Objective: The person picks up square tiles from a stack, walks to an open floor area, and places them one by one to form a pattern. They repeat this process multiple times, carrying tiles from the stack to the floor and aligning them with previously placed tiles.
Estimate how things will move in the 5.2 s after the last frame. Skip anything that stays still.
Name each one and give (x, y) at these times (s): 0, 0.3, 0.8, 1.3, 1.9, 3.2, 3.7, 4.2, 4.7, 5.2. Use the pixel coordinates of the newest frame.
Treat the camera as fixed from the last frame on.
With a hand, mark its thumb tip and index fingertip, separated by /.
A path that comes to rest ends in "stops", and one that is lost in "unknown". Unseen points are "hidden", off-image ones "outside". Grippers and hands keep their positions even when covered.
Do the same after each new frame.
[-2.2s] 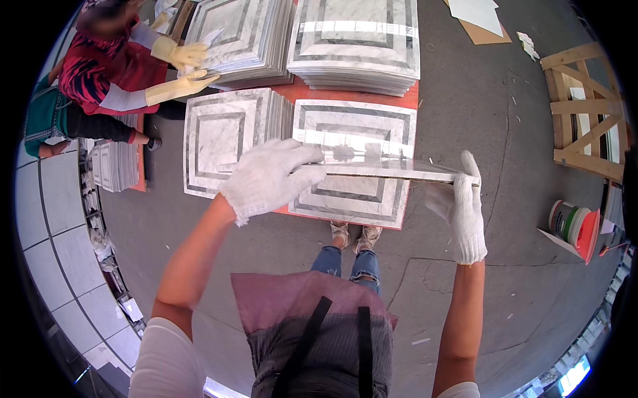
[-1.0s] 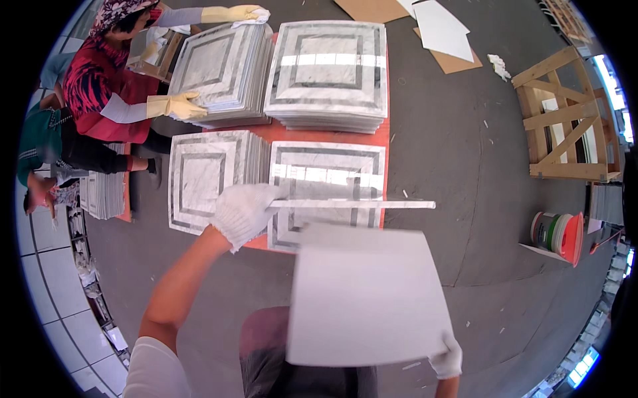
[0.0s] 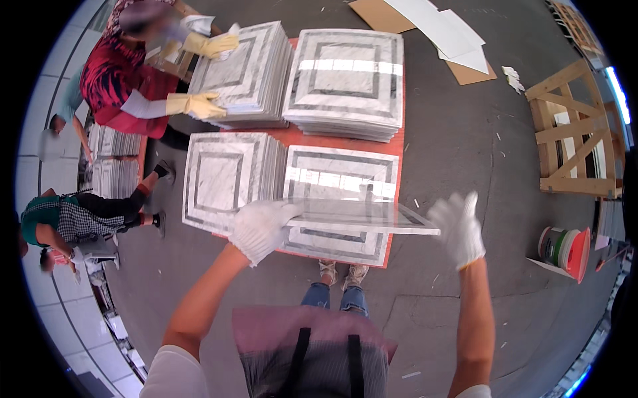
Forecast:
square marble tile with gray borders: (349, 217) (343, 224) (334, 219) (335, 221) (337, 246) outside outside outside outside outside
left hand: (285, 226)/(300, 208) (283, 233)/(296, 215) (246, 197)/(252, 203) (265, 209)/(278, 215) (266, 231)/(275, 233) outside unknown
right hand: (475, 192)/(444, 197) (440, 224)/(395, 224) (427, 217)/(403, 209) (420, 219)/(403, 222) (398, 261)/(388, 257) outside outside outside outside outside

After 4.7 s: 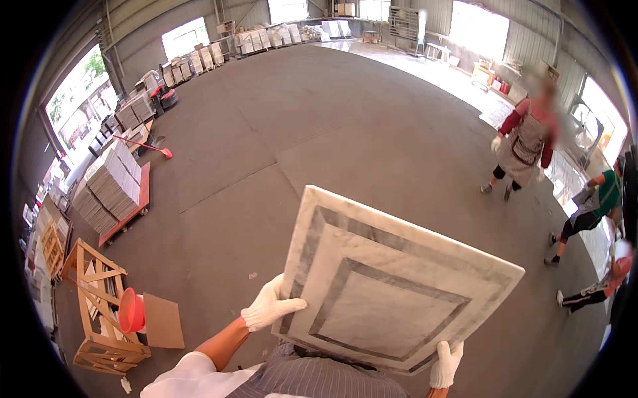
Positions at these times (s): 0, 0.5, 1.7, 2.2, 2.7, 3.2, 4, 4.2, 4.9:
square marble tile with gray borders: (384, 310) (429, 199) (458, 106) (465, 92) (468, 83) (468, 71) (474, 67) (475, 65) (483, 65)
left hand: (309, 303)/(305, 279) (380, 178)/(377, 173) (434, 91)/(429, 90) (446, 81)/(440, 81) (452, 72)/(449, 72) (454, 63)/(451, 63) (462, 59)/(460, 59) (463, 58)/(462, 58) (472, 57)/(471, 57)
right hand: (443, 343)/(451, 326) (470, 236)/(476, 232) (479, 123)/(483, 128) (484, 105)/(486, 108) (485, 94)/(488, 98) (484, 80)/(486, 82) (486, 75)/(488, 77) (487, 73)/(489, 75) (492, 72)/(494, 74)

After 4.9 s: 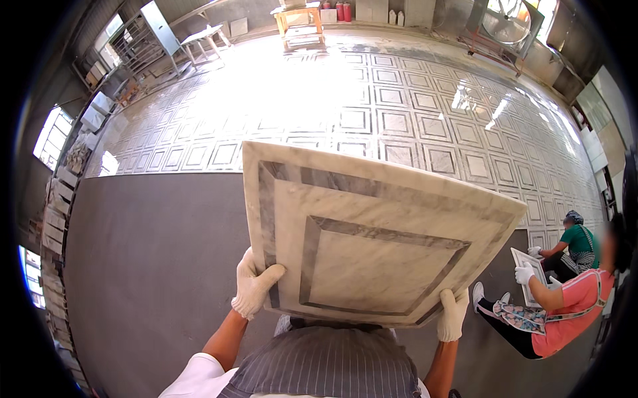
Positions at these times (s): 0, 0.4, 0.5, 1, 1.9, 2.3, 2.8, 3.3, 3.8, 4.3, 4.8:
square marble tile with gray borders: (377, 264) (394, 222) (400, 201) (409, 130) (352, 180) (346, 194) (349, 196) stops
left hand: (283, 271)/(277, 251) (314, 198)/(310, 185) (325, 182)/(320, 172) (360, 111)/(353, 112) (323, 181)/(321, 185) (319, 192)/(318, 195) (325, 194)/(324, 197) (327, 196)/(325, 199) (329, 193)/(324, 198) (329, 190)/(320, 191) (330, 189)/(322, 191)
right hand: (446, 294)/(452, 276) (454, 258)/(460, 246) (458, 242)/(462, 232) (455, 159)/(455, 159) (383, 187)/(385, 192) (371, 200)/(374, 206) (374, 202)/(377, 208) (376, 203)/(381, 207) (376, 216)/(379, 219) (372, 221)/(367, 234) (371, 222)/(367, 235)

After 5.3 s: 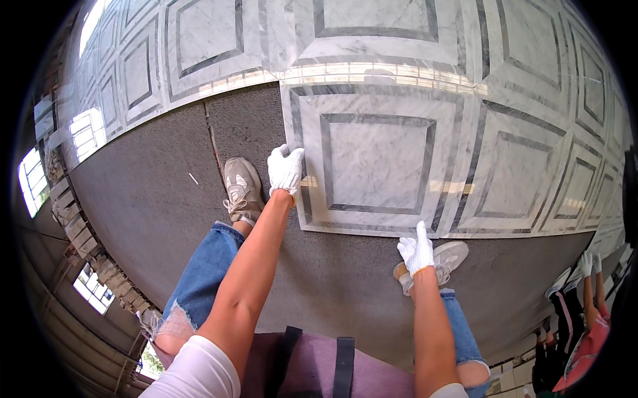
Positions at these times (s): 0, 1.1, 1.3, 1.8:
right hand: (423, 221)/(412, 232) (412, 335)/(420, 307) outside outside/(434, 396)

